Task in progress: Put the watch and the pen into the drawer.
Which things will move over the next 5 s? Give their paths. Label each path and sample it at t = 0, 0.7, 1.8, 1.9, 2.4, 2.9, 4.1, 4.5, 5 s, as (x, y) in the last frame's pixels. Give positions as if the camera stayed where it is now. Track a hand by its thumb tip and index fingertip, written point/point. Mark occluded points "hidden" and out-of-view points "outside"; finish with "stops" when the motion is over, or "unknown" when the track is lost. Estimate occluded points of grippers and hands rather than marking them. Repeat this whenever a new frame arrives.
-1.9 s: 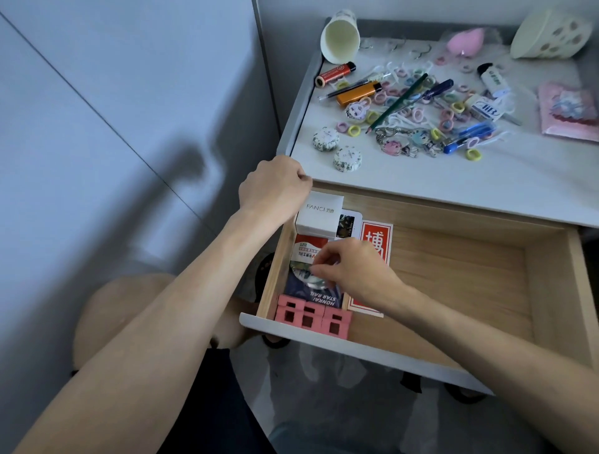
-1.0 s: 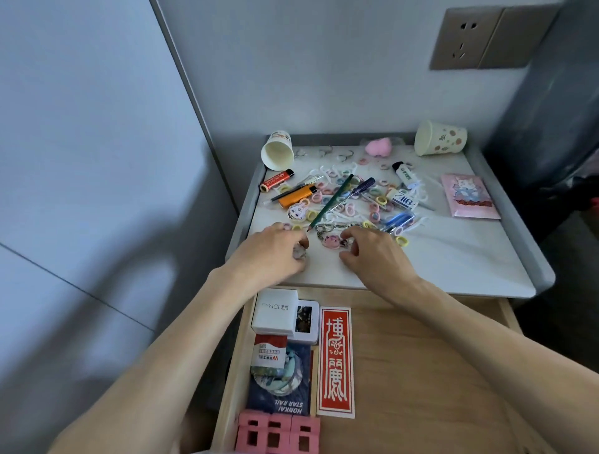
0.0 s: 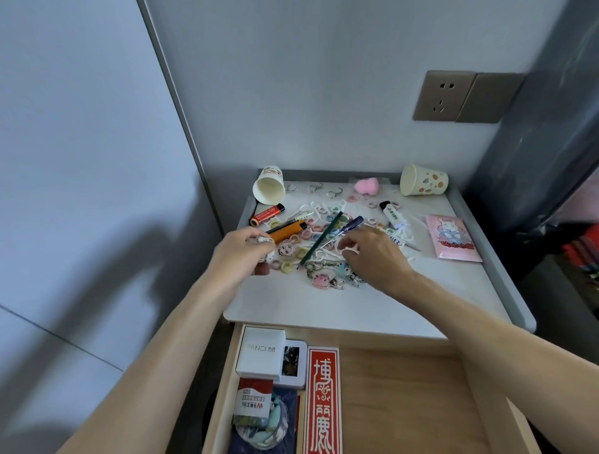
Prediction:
white patterned round badge: (265, 245) (252, 239) (250, 403) (249, 401) (253, 420) outside stops
pink cartoon character badge: (286, 249) hidden outside stops
green pencil: (321, 239) (321, 239) (321, 239) (321, 239) (321, 239) (321, 239) (321, 239) (321, 239) (335, 228)
dark blue capped pen: (346, 228) (346, 228) (346, 228) (346, 228) (346, 228) (346, 228) (346, 228) (352, 226) (358, 224)
left hand: (270, 243)/(271, 238) (259, 239)/(259, 231) (250, 431)/(262, 410) (250, 431)/(260, 400) (247, 453)/(263, 382) (231, 367)/(239, 356) (241, 313)/(248, 314) (293, 238)/(290, 235) (320, 231)/(320, 231)
right hand: (344, 245)/(337, 245) (274, 244)/(278, 238) outside (268, 453)/(263, 442) (239, 428)/(247, 427) outside (284, 366)/(274, 369) (337, 228)/(324, 225) (361, 225)/(358, 217)

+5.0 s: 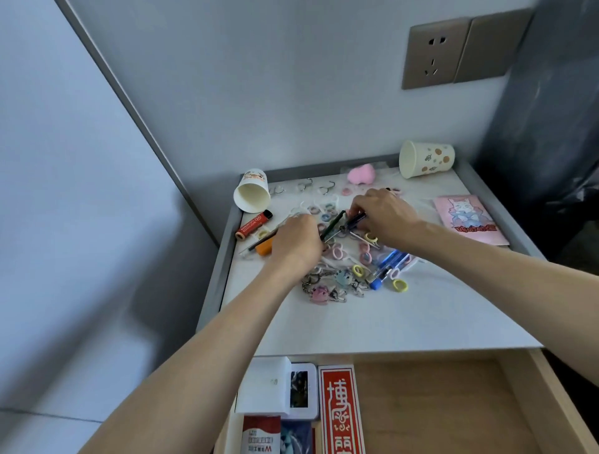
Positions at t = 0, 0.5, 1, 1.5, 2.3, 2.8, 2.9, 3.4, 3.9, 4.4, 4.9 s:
green pencil: (328, 229) (307, 207) (204, 253) (211, 255) (298, 381) (330, 434) outside (330, 449) (342, 426) (325, 436) (325, 436)
dark blue capped pen: (355, 220) (328, 199) (215, 238) (220, 234) (345, 358) (372, 426) (372, 434) (382, 442) (365, 402) (332, 386) (353, 400)
clear pen with black ink: (269, 237) (269, 237) (269, 237) (273, 230) (324, 381) (347, 446) (362, 441) (375, 449) (352, 387) (328, 374) (343, 386)
left hand: (312, 236)/(313, 235) (317, 213)/(311, 224) (223, 244)/(220, 246) (226, 242)/(225, 245) (336, 387)/(329, 394) (361, 453)/outside (357, 450)/outside (343, 447)/outside (298, 403)/(303, 427) (279, 392)/(294, 405) (282, 388)/(293, 402)
right hand: (359, 221)/(354, 213) (334, 196)/(329, 191) (296, 222)/(288, 220) (297, 212)/(288, 212) (357, 338)/(334, 311) (348, 412)/(333, 428) (349, 411)/(335, 429) (339, 420)/(342, 440) (332, 409)/(341, 416) (326, 397)/(332, 411) (338, 392)/(337, 408)

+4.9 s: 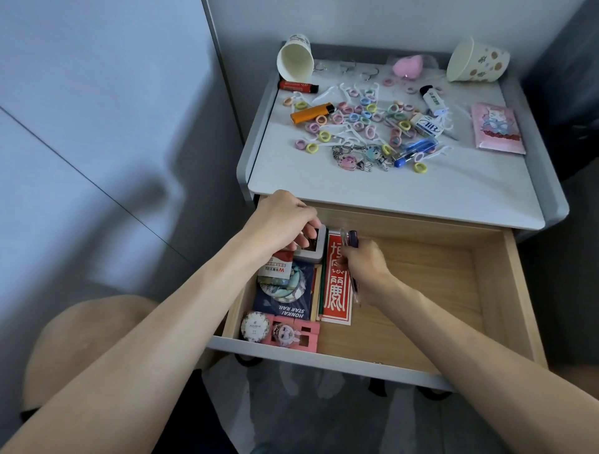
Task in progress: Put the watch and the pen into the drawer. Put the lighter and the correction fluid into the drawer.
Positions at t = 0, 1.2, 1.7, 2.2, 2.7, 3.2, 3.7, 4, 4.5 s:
dark blue capped pen: (353, 255) (338, 239) (342, 250) (337, 248) stops
clear pen with black ink: (344, 248) (327, 262) stops
orange lighter: (312, 112) (312, 112) (312, 112) (312, 112) (312, 112) (329, 109) (322, 84) (309, 79) (320, 60)
red lighter: (298, 86) (298, 86) (298, 86) (298, 86) (298, 86) (298, 86) (303, 89) (306, 90) (317, 71)
blue lighter: (414, 153) (414, 153) (414, 153) (414, 153) (414, 153) (403, 155) (434, 86) (433, 90) (439, 67)
white lighter with black top: (433, 100) (433, 100) (433, 100) (433, 100) (433, 100) (433, 100) (433, 100) (425, 88) (422, 59)
left hand: (311, 217)/(318, 229) (314, 211)/(316, 221) (324, 207)/(328, 218) (326, 204)/(329, 215) (323, 156)/(328, 158) (315, 104)/(319, 105) (313, 81)/(310, 76) (302, 85)/(298, 73) (312, 70)/(312, 61)
right hand: (343, 246)/(340, 257) (338, 244)/(348, 243) (341, 249)/(353, 232) (342, 253)/(343, 243) (402, 180)/(389, 172) (407, 151)/(400, 132) (439, 92)/(448, 92) (435, 100)/(446, 103) (433, 70)/(442, 67)

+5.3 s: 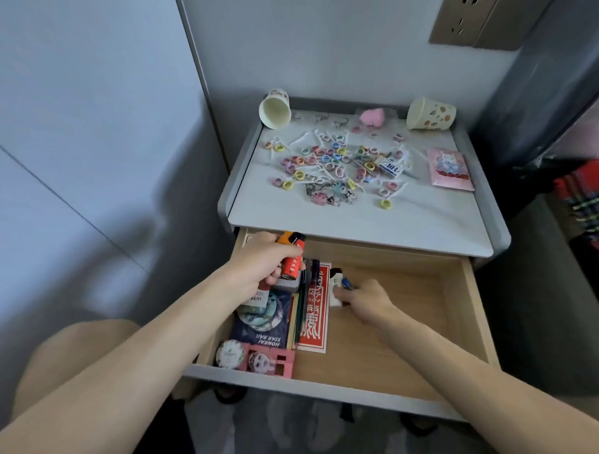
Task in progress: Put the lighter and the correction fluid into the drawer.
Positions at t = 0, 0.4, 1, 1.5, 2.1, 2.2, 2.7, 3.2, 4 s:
orange lighter: (287, 239) (289, 240) (296, 244) (300, 246) (300, 256) (301, 257) (292, 259) (302, 270) (341, 325)
red lighter: (293, 258) (295, 257) (304, 262) (308, 263) (311, 274) (312, 274) (323, 322) stops
blue lighter: (346, 284) (335, 277) (355, 279) (345, 281) (335, 282) stops
white lighter with black top: (335, 286) (323, 279) stops
left hand: (299, 252)/(298, 256) (301, 252)/(299, 255) (308, 258)/(305, 259) (311, 259)/(308, 260) (313, 270)/(310, 273) (315, 271)/(312, 273) (305, 263)/(306, 269) (315, 263)/(318, 274) (318, 267)/(320, 270)
right hand: (332, 288)/(341, 301) (324, 279)/(331, 286) (348, 282)/(346, 281) (336, 276)/(344, 288) (339, 286)/(340, 287) (341, 279)/(342, 283) (322, 327)/(325, 330) (320, 324)/(327, 332) (338, 338)/(346, 339)

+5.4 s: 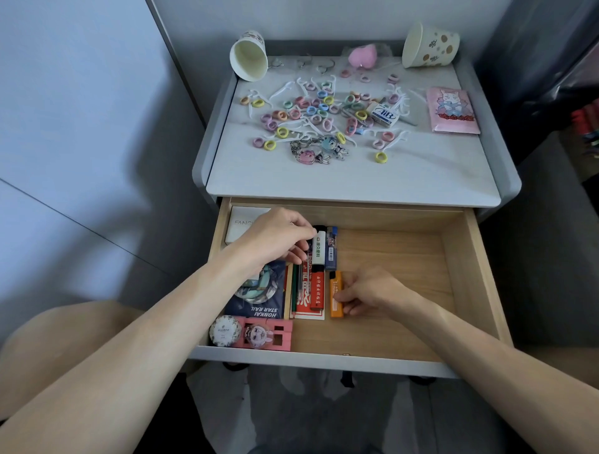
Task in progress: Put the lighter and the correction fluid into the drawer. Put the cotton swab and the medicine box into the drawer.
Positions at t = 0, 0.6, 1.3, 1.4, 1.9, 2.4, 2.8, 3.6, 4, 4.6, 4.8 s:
white and blue 2B eraser: (383, 114) (383, 114) (383, 114) (383, 114) (383, 114) (383, 114) (379, 103) (373, 242) (372, 261) (376, 265) (377, 267)
silver hex key: (404, 121) (404, 121) (404, 121) (404, 121) (386, 103) (394, 86) (379, 95) (359, 228) (368, 259) (333, 226) (334, 226)
silver hex key: hidden (358, 116) (358, 116) (358, 116) (353, 110) (347, 101) (341, 93) (313, 201) (321, 246) (341, 239) (340, 236)
left hand: (314, 232)/(312, 234) (311, 229)/(311, 233) (286, 130)/(296, 134) (300, 130)/(301, 126) (339, 101)/(337, 94) (340, 92)/(345, 97) (321, 75)/(330, 86) (303, 193)/(308, 190) (319, 226)/(319, 228) (324, 232)/(338, 234) (328, 224)/(339, 229)
right hand: (334, 299)/(342, 300) (329, 295)/(339, 299) (368, 168)/(363, 173) (369, 145)/(362, 144) (403, 111)/(400, 106) (408, 96)/(404, 97) (376, 102)/(396, 98) (357, 241)/(376, 250) (365, 258)/(385, 258) (349, 228)/(344, 237) (348, 226)/(344, 236)

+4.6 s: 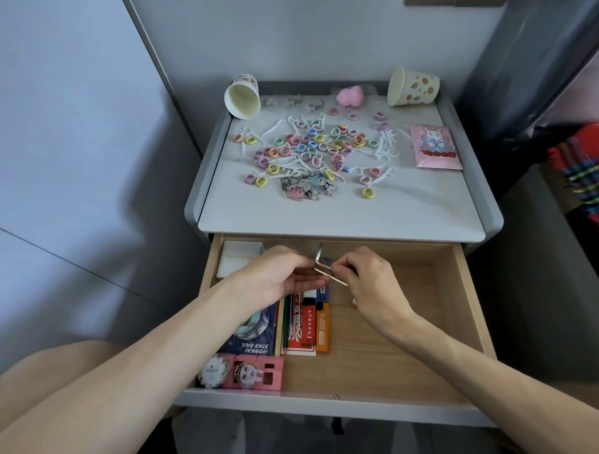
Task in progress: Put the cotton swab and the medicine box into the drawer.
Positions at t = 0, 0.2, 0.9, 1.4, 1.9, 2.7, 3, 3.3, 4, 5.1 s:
white and blue 2B eraser: (360, 308) (360, 313) (360, 313) (360, 313) (360, 313) (360, 313) (360, 313) (360, 313) (344, 298) (332, 282)
silver hex key: (322, 261) (322, 261) (318, 271) (317, 278) (337, 282) (337, 283) (334, 280) (331, 275) stops
silver hex key: (329, 275) (328, 273) (317, 275) (315, 282) (335, 283) (334, 286) (331, 283) (329, 278) stops
left hand: (313, 268)/(326, 269) (317, 260)/(327, 265) (315, 263)/(319, 267) (320, 274)/(318, 272) (313, 267)/(312, 268) (313, 258)/(312, 260) (307, 255)/(307, 257) (304, 253)/(304, 256) (304, 255)/(303, 258) (309, 250)/(310, 256)
right hand: (337, 263)/(332, 273) (336, 262)/(332, 272) (331, 282)/(331, 283) (321, 293)/(327, 299) (338, 291)/(350, 297) (334, 283)/(346, 278) (334, 274)/(340, 273) (342, 270)/(334, 269) (350, 297)/(355, 278) (344, 272)/(348, 279)

